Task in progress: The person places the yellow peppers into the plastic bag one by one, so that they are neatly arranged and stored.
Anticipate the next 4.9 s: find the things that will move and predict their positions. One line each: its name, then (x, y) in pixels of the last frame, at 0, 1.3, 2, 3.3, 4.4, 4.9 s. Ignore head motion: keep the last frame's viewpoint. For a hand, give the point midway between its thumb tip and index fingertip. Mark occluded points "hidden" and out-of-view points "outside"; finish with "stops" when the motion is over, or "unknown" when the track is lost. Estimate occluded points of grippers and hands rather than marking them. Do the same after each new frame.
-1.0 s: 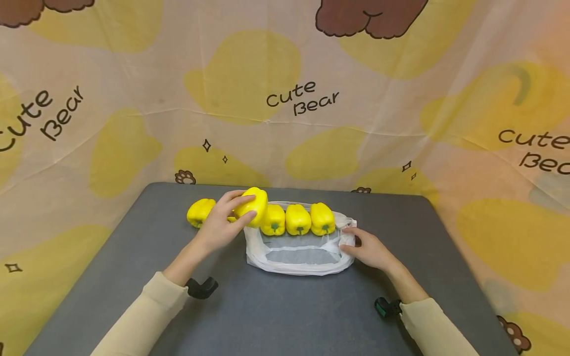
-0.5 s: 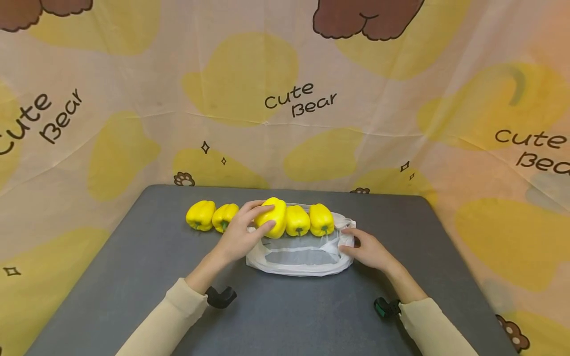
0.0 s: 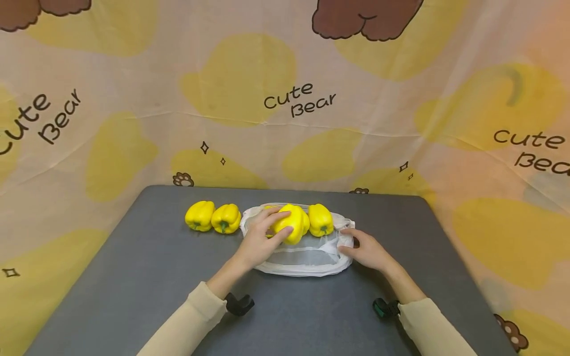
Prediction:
yellow bell pepper: (290, 224) (320, 247) stops
left hand: (288, 223) (322, 243) (322, 245) (306, 243) (241, 214) (212, 203)

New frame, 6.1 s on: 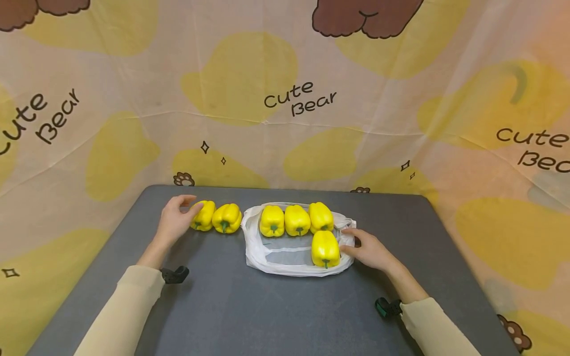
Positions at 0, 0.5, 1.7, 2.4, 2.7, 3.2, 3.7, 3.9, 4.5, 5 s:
yellow bell pepper: (202, 216) (201, 216) (200, 206) (224, 204) (235, 209) (255, 213) (271, 220) (277, 224) (290, 240) (295, 250)
left hand: (194, 201) (197, 208) (198, 199) (222, 199) (235, 203) (255, 209) (271, 215) (277, 220) (290, 234) (296, 245)

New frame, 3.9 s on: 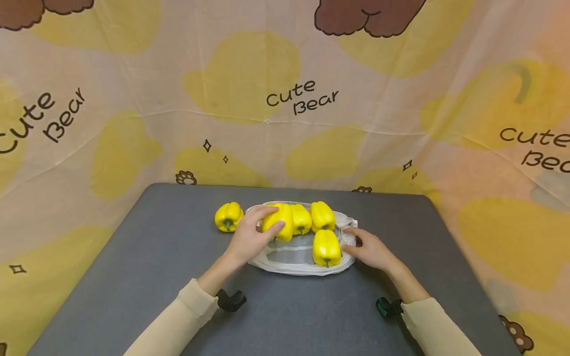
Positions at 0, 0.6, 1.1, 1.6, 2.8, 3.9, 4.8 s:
yellow bell pepper: (278, 222) (291, 238) (296, 249) stops
left hand: (278, 218) (292, 233) (297, 244) (300, 244) (295, 239) (254, 216) (226, 204)

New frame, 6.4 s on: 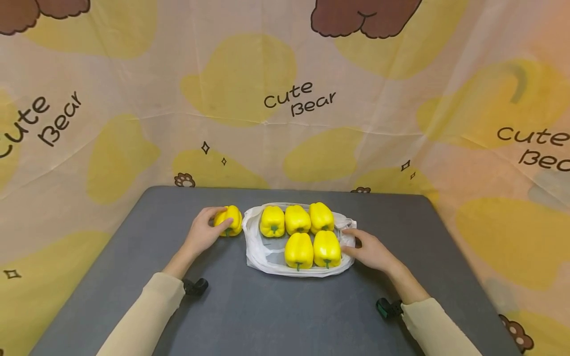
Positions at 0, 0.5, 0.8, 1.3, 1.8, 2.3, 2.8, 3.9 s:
yellow bell pepper: (229, 221) (230, 218) (232, 214) (242, 212) (256, 220) (267, 232) (270, 241) hidden
left hand: (225, 215) (228, 212) (230, 209) (240, 208) (255, 216) (266, 228) (269, 236) unknown

